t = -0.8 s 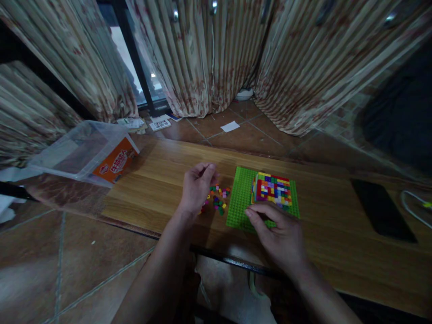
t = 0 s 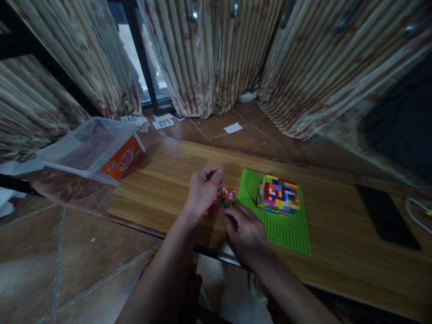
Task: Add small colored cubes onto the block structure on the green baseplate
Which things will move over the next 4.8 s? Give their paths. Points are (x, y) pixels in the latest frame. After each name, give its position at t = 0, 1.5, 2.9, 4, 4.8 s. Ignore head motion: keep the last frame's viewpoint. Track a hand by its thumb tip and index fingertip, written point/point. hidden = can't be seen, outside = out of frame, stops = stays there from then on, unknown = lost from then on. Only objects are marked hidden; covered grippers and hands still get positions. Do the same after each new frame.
left hand: (225, 171)/(225, 174) (242, 181)/(243, 185) (238, 180)/(239, 182) (238, 179)/(238, 181) (241, 181)/(241, 184)
right hand: (229, 215)/(222, 215) (289, 208)/(283, 197) (275, 222)/(271, 225) (288, 207)/(286, 205) (287, 206)/(285, 206)

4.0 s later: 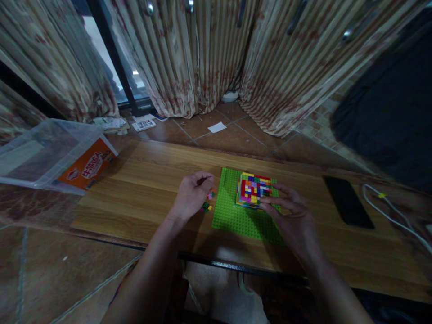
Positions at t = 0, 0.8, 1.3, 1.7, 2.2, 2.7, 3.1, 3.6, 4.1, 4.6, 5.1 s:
small orange cube: hidden hidden hidden hidden hidden (210, 209) (211, 208) (214, 212) (269, 196) (262, 200) (262, 202)
left hand: (215, 180)/(216, 181) (217, 181)/(219, 184) (218, 182)/(219, 184) (214, 181)/(215, 183) (203, 176)/(206, 176) (200, 176)/(202, 177) (200, 177)/(202, 177) (202, 177)/(205, 178) (208, 179)/(209, 180) stops
right hand: (263, 203)/(262, 201) (262, 202)/(261, 202) (261, 201)/(259, 202) (264, 201)/(265, 198) (234, 213)/(230, 213) (214, 212)/(209, 206) (214, 211)/(207, 209) (216, 214)/(211, 217) (274, 202)/(267, 200) (265, 206)/(261, 200) (265, 205)/(263, 206)

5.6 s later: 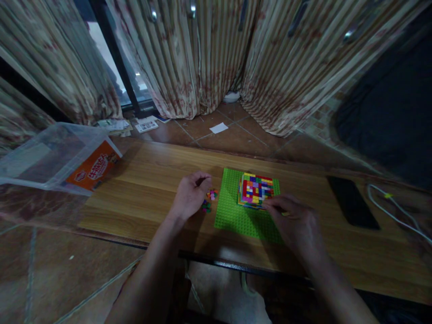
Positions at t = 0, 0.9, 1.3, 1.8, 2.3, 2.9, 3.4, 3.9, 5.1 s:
small yellow cube: hidden (194, 200) (194, 200) (194, 200) (194, 200) (194, 200) (194, 200) hidden (229, 200)
small magenta cube: hidden (191, 212) (192, 210) (203, 214) (273, 203) (265, 203) (265, 202) hidden hidden
left hand: (211, 180)/(214, 182) (183, 166)/(184, 170) (184, 170)/(185, 171) (192, 181)/(195, 181) (199, 188)/(200, 189) (198, 191)/(197, 193) (193, 198)/(194, 198) unknown
right hand: (267, 204)/(264, 208) (211, 216)/(207, 216) (196, 209)/(192, 207) (208, 215)/(203, 218) (276, 205)/(275, 204) (268, 204)/(267, 204) (268, 204)/(267, 208) (273, 204)/(275, 202) (249, 218)/(244, 205)

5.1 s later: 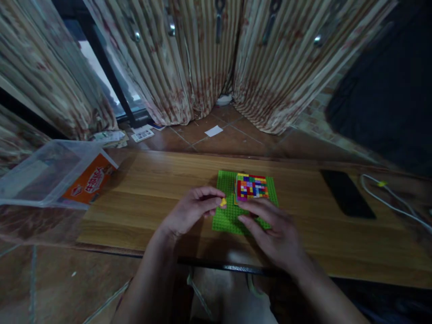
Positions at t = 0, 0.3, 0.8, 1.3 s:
small yellow cube: (223, 202) (240, 214) (273, 204) (265, 202)
left hand: (224, 201)/(225, 199) (241, 209)/(242, 209) (239, 201)/(237, 208) (235, 196)/(235, 192)
right hand: (244, 218)/(238, 206) (241, 219)/(235, 211) (275, 208)/(271, 207) (268, 204)/(265, 204)

